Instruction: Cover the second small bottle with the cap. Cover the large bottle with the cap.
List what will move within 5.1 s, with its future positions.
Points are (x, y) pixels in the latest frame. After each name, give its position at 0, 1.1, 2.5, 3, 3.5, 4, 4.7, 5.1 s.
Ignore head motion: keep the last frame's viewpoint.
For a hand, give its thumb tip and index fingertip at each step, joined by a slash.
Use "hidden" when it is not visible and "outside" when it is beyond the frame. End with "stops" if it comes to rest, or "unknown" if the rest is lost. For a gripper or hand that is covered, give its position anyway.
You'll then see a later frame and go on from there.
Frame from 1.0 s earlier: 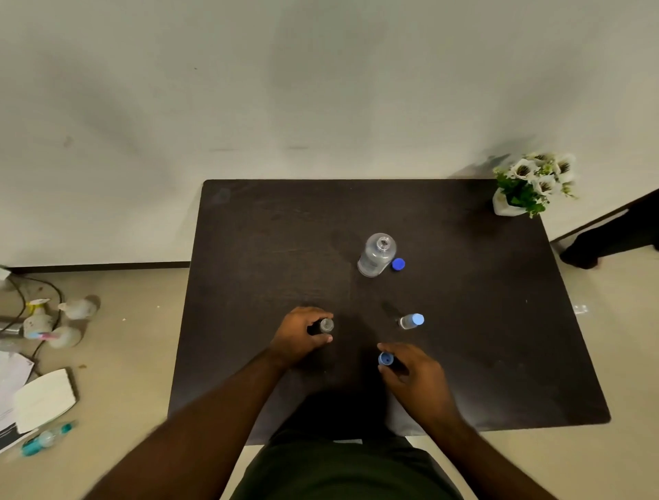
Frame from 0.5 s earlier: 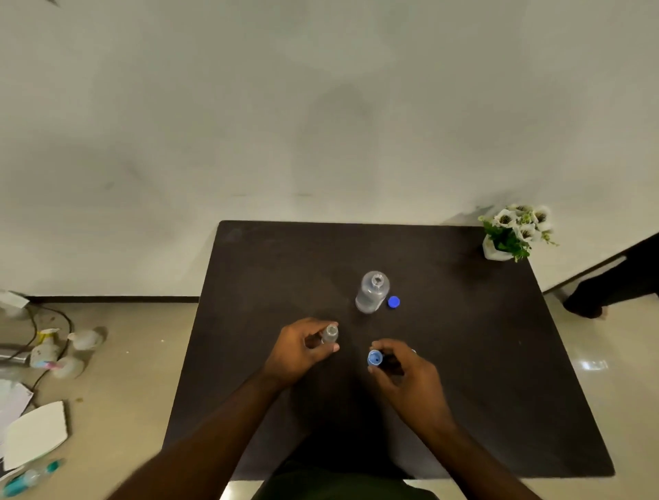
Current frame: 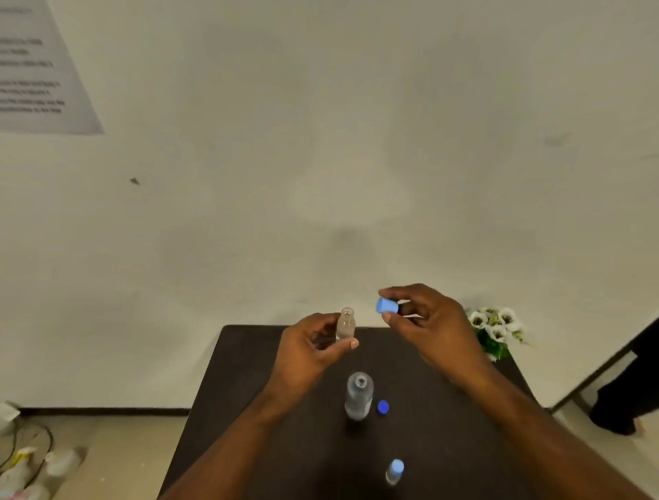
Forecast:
small clear bottle: (346, 326) (402, 236) (400, 237) (361, 345) (323, 447) (320, 478) stops
light blue cap: (387, 306) (413, 201) (407, 206) (365, 328) (324, 436) (323, 466) stops
left hand: (354, 342)/(347, 319) (418, 246)/(412, 224) (413, 244)/(405, 222) (369, 358)/(363, 335) (327, 462)/(322, 450) (323, 486)/(322, 471) (315, 433)/(311, 401) (365, 414)/(353, 372)
right hand: (387, 317)/(383, 295) (432, 167)/(414, 152) (413, 199)/(393, 197) (398, 301)/(375, 243) (379, 429)/(375, 381) (381, 450)/(381, 406) (400, 418)/(400, 397) (385, 413)/(384, 391)

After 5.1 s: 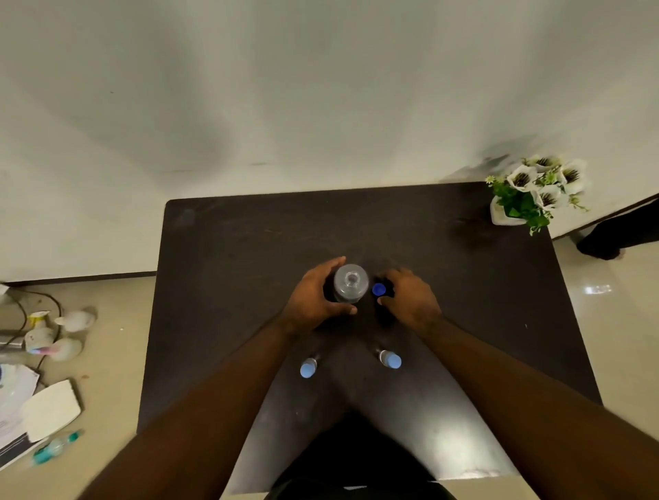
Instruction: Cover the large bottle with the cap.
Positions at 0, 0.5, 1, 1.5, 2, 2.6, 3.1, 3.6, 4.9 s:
large clear bottle: (350, 283) (350, 281) (368, 213) hidden hidden hidden hidden hidden (502, 47)
dark blue cap: (379, 290) (387, 285) (427, 190) hidden hidden hidden hidden hidden outside
left hand: (356, 313)/(342, 259) (358, 306)/(352, 267) (390, 236)/(367, 182) unknown
right hand: (381, 301)/(380, 275) (389, 296)/(387, 279) (424, 208)/(424, 171) unknown

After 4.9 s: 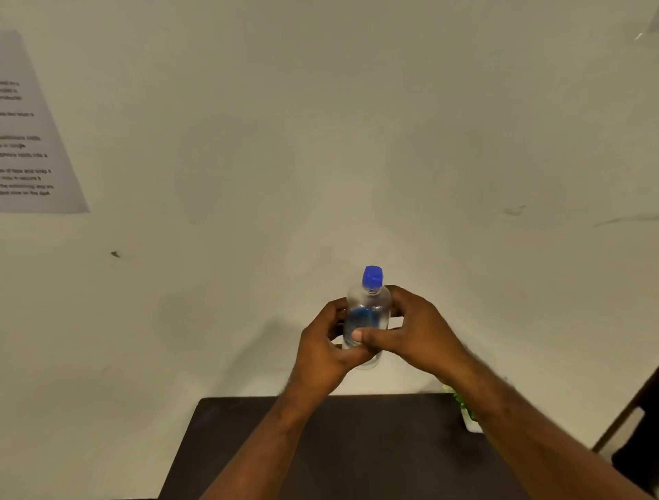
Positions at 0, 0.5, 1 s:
large clear bottle: (367, 322) (358, 425) (358, 480)
dark blue cap: (373, 277) (362, 395) (359, 466)
left hand: (374, 340)/(358, 302) (342, 448)/(322, 400) (323, 481)/(304, 437)
right hand: (354, 331)/(364, 291) (349, 441)/(358, 404) outside/(355, 463)

